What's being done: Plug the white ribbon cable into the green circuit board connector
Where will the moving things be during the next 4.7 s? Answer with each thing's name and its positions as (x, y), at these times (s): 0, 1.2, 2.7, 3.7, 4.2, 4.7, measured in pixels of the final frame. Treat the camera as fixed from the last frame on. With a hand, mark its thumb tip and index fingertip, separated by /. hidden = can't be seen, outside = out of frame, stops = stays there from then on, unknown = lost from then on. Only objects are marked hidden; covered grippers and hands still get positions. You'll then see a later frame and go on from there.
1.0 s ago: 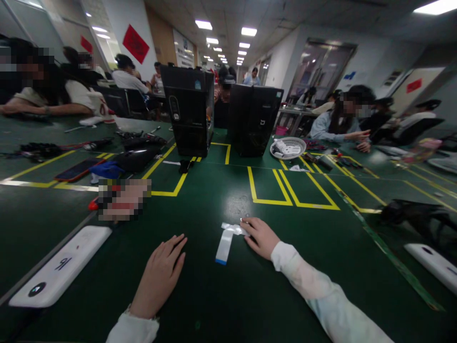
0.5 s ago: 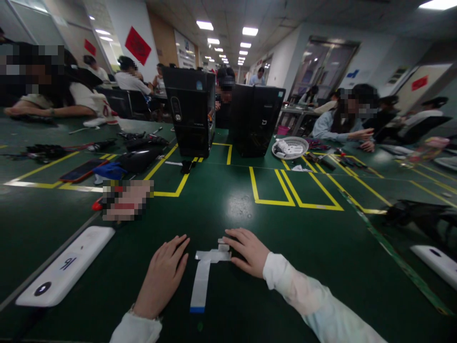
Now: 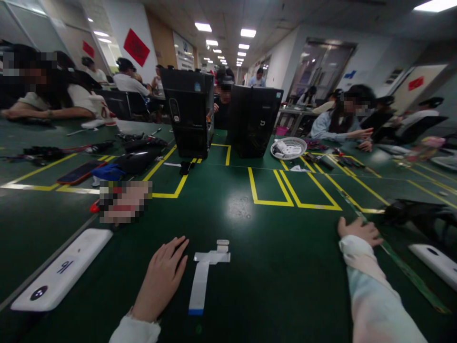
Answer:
white ribbon cable: (203, 267) (203, 267) (203, 267) (203, 267) (205, 254) (216, 244)
long green circuit board: (373, 235) (347, 245) (217, 218) stops
left hand: (186, 258)/(188, 240) (186, 258)/(188, 241) (186, 258)/(188, 240) (190, 260)/(193, 241) (231, 267)/(234, 247) (242, 259)/(243, 240)
right hand: (341, 216)/(357, 218) (386, 274)/(395, 259) (252, 236)/(255, 223) (247, 243)/(242, 229) stops

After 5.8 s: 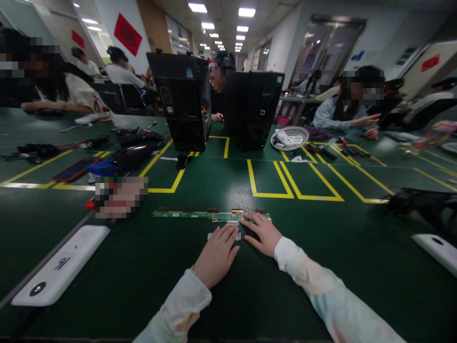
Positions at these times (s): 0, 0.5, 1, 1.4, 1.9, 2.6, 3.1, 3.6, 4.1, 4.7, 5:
white ribbon cable: (212, 235) (213, 237) (212, 235) (212, 235) (212, 235) (216, 245) (217, 245) (256, 260) (322, 265) (335, 244) (343, 222)
long green circuit board: (211, 215) (211, 218) (212, 213) (213, 213) (212, 218) (206, 217) (202, 218) (242, 231) (340, 251) (362, 241) (374, 229)
left hand: (238, 247)/(240, 230) (246, 249)/(240, 229) (245, 246)/(239, 228) (242, 244)/(239, 227) (239, 245)/(241, 227) (185, 257)/(185, 237) (187, 253)/(187, 234) stops
right hand: (246, 237)/(240, 221) (246, 237)/(240, 221) (247, 237)/(240, 221) (247, 237)/(241, 221) (247, 237)/(241, 221) (239, 240)/(230, 228) (236, 243)/(229, 229) (275, 255)/(266, 242) (350, 282)/(340, 263) (361, 263)/(358, 250) (360, 235)/(363, 233)

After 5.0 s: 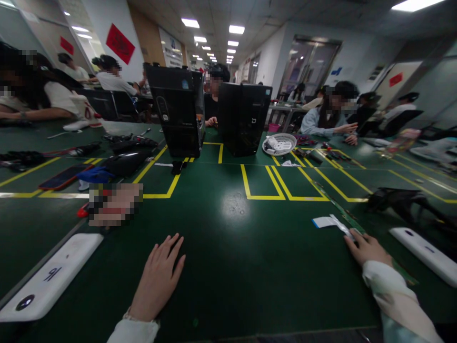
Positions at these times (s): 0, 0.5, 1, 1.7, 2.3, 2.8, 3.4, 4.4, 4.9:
white ribbon cable: (331, 221) (330, 217) (299, 214) (191, 266) (186, 276) stops
long green circuit board: (355, 224) (351, 215) (352, 218) (352, 218) (352, 218) (352, 218) (357, 220) (324, 228) (303, 222)
left hand: (184, 258)/(183, 238) (184, 258)/(183, 238) (184, 259)/(184, 239) (171, 253)/(172, 236) stops
right hand: (346, 232)/(349, 230) (345, 223)/(348, 225) (313, 220)/(312, 213) (216, 266)/(205, 247) (213, 279)/(200, 256) (236, 233)/(232, 215) (334, 211)/(349, 214) (348, 240)/(353, 233) (329, 235)/(332, 228)

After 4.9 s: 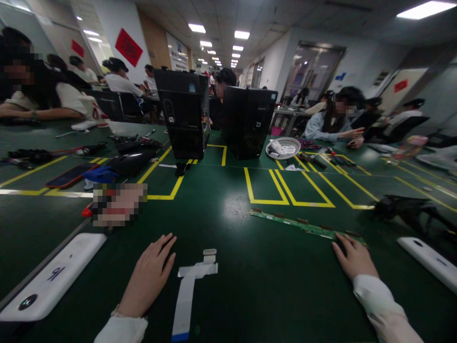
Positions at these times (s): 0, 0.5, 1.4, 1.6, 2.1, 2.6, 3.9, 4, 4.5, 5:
white ribbon cable: (188, 281) (188, 281) (188, 281) (188, 281) (188, 281) (196, 276) (215, 248) stops
long green circuit board: (307, 228) (242, 219) (215, 222) (218, 223) (215, 226) (218, 228) (217, 226) stops
left hand: (174, 256)/(174, 238) (174, 255)/(175, 238) (175, 256)/(176, 237) (175, 255)/(175, 237) (174, 255)/(175, 237) (201, 275)/(209, 253) (236, 260)/(240, 243) stops
right hand: (334, 242)/(337, 235) (276, 232)/(273, 221) (247, 233)/(242, 223) (246, 235)/(241, 224) (245, 240)/(239, 226) stops

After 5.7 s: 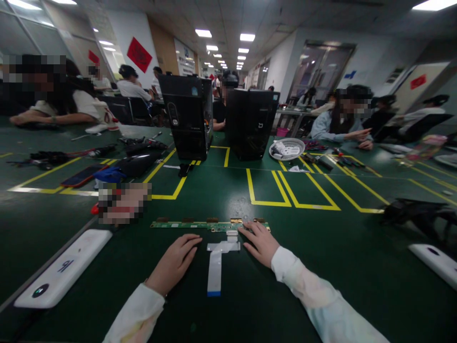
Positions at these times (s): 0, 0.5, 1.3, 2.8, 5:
white ribbon cable: (216, 255) (216, 255) (216, 255) (231, 260) (328, 209)
long green circuit board: (211, 226) (211, 229) (211, 239) (227, 246) (358, 222)
left hand: (195, 249)/(203, 240) (192, 249)/(200, 242) (193, 252)/(199, 243) (195, 261)/(199, 243) (197, 230)/(202, 220)
right hand: (245, 243)/(238, 229) (246, 245)/(239, 230) (246, 244)/(239, 230) (251, 257)/(241, 246) (339, 220)/(343, 218)

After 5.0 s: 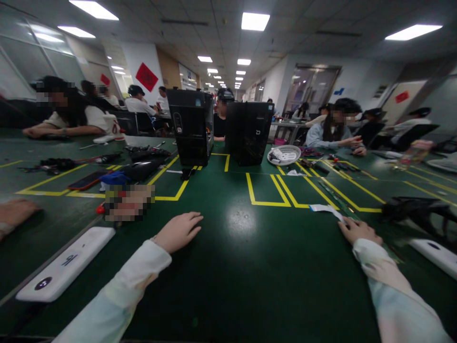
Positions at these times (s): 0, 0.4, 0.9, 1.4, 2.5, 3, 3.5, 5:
white ribbon cable: (327, 209) (327, 211) (307, 209) (241, 226) (200, 275) (198, 278) stops
long green circuit board: (355, 215) (353, 216) (349, 215) (349, 215) (349, 215) (349, 215) (349, 215) (352, 240)
left hand: (199, 227)/(204, 218) (200, 208)/(201, 201) stops
right hand: (339, 219)/(343, 218) (340, 219)/(345, 220) (309, 218)/(313, 212) (252, 240)/(246, 226) (231, 281)/(216, 265) (235, 285)/(218, 261) (319, 212)/(328, 207) (390, 290)/(417, 292)

